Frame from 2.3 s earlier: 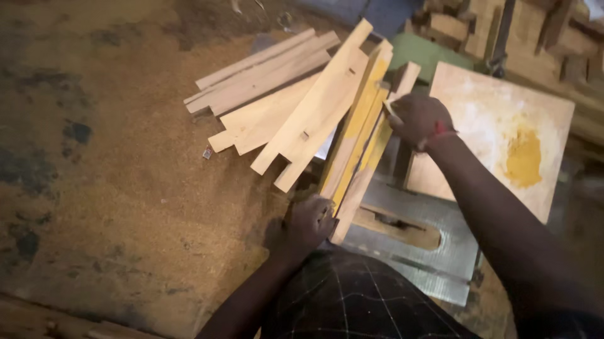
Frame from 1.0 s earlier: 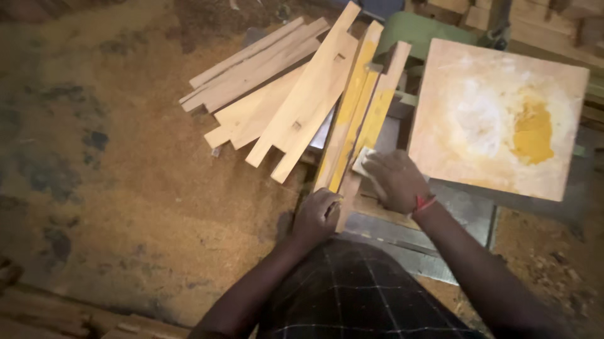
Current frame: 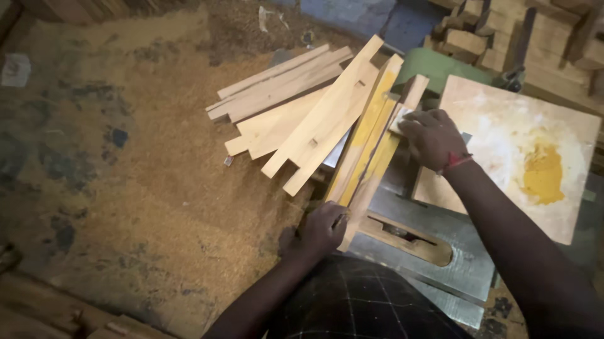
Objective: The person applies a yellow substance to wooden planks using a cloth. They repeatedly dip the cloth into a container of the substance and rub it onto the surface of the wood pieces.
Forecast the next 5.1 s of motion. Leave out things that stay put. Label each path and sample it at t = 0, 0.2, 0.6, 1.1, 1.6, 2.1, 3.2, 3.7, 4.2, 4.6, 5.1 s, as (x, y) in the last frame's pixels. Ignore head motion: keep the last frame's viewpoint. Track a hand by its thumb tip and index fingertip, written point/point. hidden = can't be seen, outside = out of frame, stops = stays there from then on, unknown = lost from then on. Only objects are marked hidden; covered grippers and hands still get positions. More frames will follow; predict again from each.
flat putty scraper: (402, 121) (403, 125) (393, 129) (378, 207) (392, 202) (407, 225) (413, 215) (401, 149) (375, 197) (376, 180) (376, 174)
yellow-coated wooden plank assembly: (372, 151) (371, 151) (368, 148) (378, 148) (371, 146) (361, 152) (367, 150) (364, 150) (355, 151) (359, 147) (362, 150)
left hand: (345, 218)/(345, 212) (342, 215)/(341, 209) (340, 213)/(338, 206) (346, 213)/(346, 200) (350, 211)/(350, 206) (363, 196)/(354, 181) (368, 166)/(361, 151) (337, 212)/(324, 204) (309, 211)/(302, 213) (304, 209)/(302, 208) (307, 211)/(304, 203)
right hand: (412, 140)/(400, 126) (406, 141)/(398, 133) (389, 128)/(398, 132) (371, 210)/(379, 202) (383, 197)/(388, 187) (403, 235)/(403, 218) (415, 223)/(414, 212) (406, 154)/(398, 146) (382, 205)/(375, 200) (379, 199)/(372, 187) (374, 185)/(379, 174)

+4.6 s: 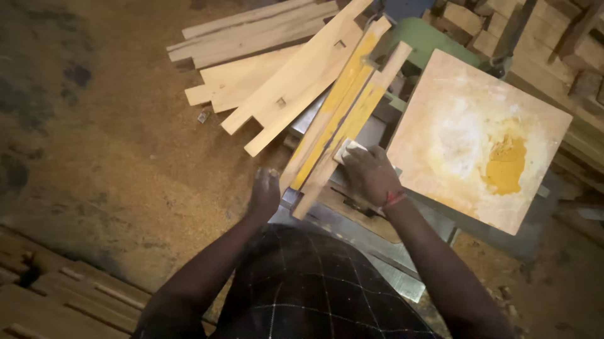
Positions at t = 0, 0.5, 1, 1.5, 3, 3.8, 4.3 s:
flat putty scraper: (350, 153) (351, 146) (333, 189) (342, 195) (318, 198) (318, 225) (294, 239)
yellow-coated wooden plank assembly: (340, 118) (342, 121) (342, 120) (346, 126) (341, 119) (338, 126) (341, 130)
left hand: (275, 174)/(273, 173) (278, 175)/(275, 168) (278, 174)/(276, 166) (278, 177)/(271, 164) (277, 172)/(273, 161) (282, 175)/(281, 163) (284, 179)/(279, 161)
right hand: (350, 172)/(345, 159) (347, 157)/(354, 146) (332, 207)/(330, 190) (336, 210)/(332, 188) (309, 205)/(322, 200) (308, 235)/(321, 223) (288, 247)/(298, 239)

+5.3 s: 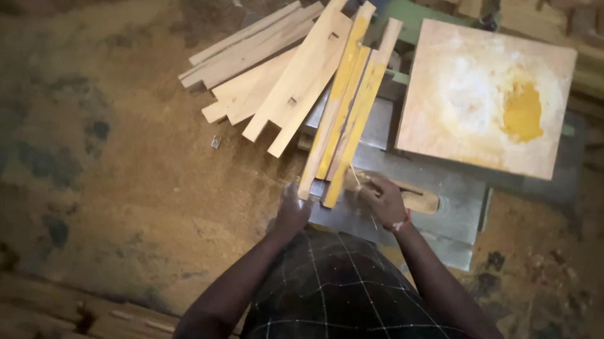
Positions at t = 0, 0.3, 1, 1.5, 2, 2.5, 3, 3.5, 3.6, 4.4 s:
flat putty scraper: (358, 180) (358, 167) (364, 174) (362, 176) (373, 158) (377, 82) (392, 67) (376, 80) (375, 79) (358, 126)
left hand: (312, 200)/(294, 180) (307, 194)/(293, 184) (310, 198)/(297, 182) (310, 199)/(301, 173) (313, 193)/(302, 175) (311, 193)/(296, 172) (314, 192)/(297, 170) (313, 193)/(300, 174) (313, 195)/(302, 178) (312, 190)/(306, 171)
right hand: (359, 190)/(361, 177) (360, 178)/(360, 163) (364, 185)/(369, 172) (364, 186)/(368, 175) (373, 171)/(376, 156) (383, 101)/(378, 89) (393, 89)/(388, 81) (369, 81)/(378, 77) (366, 84)/(377, 81) (353, 123)/(364, 128)

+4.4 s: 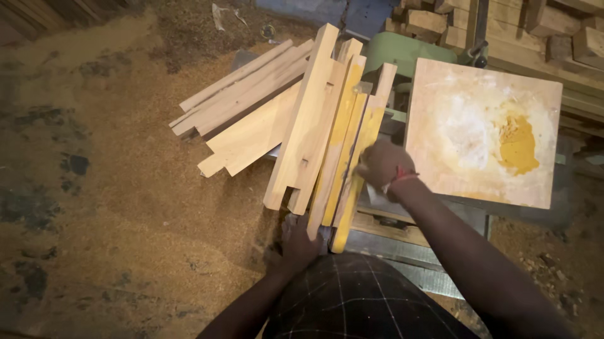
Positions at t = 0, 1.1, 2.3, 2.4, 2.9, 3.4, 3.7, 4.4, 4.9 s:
flat putty scraper: (363, 169) (396, 103) (347, 243) (350, 255) (386, 236) (404, 248) (414, 242) (428, 250) (423, 247)
yellow-coated wooden plank assembly: (348, 155) (343, 153) (345, 153) (341, 151) (321, 148) (313, 150) (339, 147) (343, 146) (334, 148)
left hand: (318, 232)/(309, 213) (316, 231)/(306, 214) (316, 233)/(306, 216) (315, 232)/(305, 213) (309, 237)/(292, 231) (300, 241)/(281, 232) (319, 229)/(322, 201) (343, 168)/(349, 164) (316, 271)/(340, 252)
right hand: (358, 167)/(369, 170) (386, 121)/(377, 118) (341, 240)/(347, 243) (339, 252)/(347, 251) (390, 232)/(374, 227) (411, 242)/(395, 237) (421, 235)/(403, 231) (437, 242)/(417, 231) (435, 234)/(410, 226)

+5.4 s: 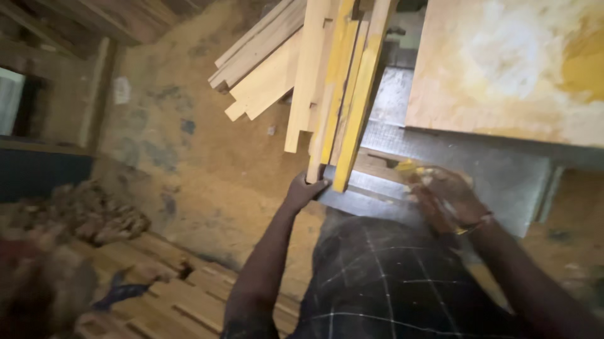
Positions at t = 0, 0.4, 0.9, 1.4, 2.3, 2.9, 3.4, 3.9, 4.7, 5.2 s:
flat putty scraper: (421, 192) (404, 197) (414, 200) (417, 198) (446, 204) (411, 190) (390, 140) (367, 120) (385, 81) (372, 103)
yellow-coated wooden plank assembly: (346, 92) (359, 94) (370, 94) (373, 96) (365, 104) (369, 94) (383, 113) (386, 94) (383, 99) (380, 96)
bare mortised wooden plank assembly: (311, 66) (318, 66) (321, 66) stops
left hand: (326, 182)/(321, 178) (331, 182)/(310, 174) (362, 202)/(337, 183) (353, 203)/(329, 186) (362, 200)/(346, 196) (347, 198)/(321, 183) (350, 202)/(348, 198) (352, 202)/(353, 204) (346, 203)/(348, 199) (345, 201)/(348, 195)
right hand: (423, 185)/(417, 180) (411, 185)/(399, 180) (420, 185)/(413, 180) (422, 180)/(416, 178) (441, 186)/(442, 184) (416, 171)/(409, 172) (385, 160)/(388, 139) (360, 129)/(367, 113) (386, 111)/(375, 93) (359, 106)/(378, 100)

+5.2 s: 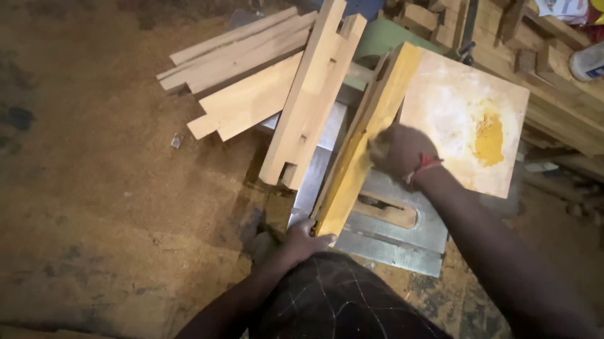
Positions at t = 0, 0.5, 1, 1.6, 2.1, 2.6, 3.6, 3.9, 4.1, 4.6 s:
flat putty scraper: (379, 149) (383, 149) (377, 149) (382, 123) (366, 190) (392, 103) (394, 111) (407, 88) (409, 82) (392, 106)
left hand: (333, 239)/(325, 231) (333, 236)/(324, 230) (333, 238)/(325, 230) (332, 241)/(323, 232) (339, 238)/(317, 214) (329, 236)/(321, 220) (328, 234)/(322, 225) (327, 234)/(321, 226) (330, 235)/(324, 226) (332, 243)/(322, 230)
right hand: (370, 150)/(380, 147) (379, 167)/(387, 145) (380, 175)/(378, 154) (380, 141)/(384, 118) (364, 204)/(367, 194) (394, 130)/(395, 104) (395, 121)/(395, 109) (418, 102)/(409, 93) (416, 101)/(405, 85) (383, 108)/(395, 107)

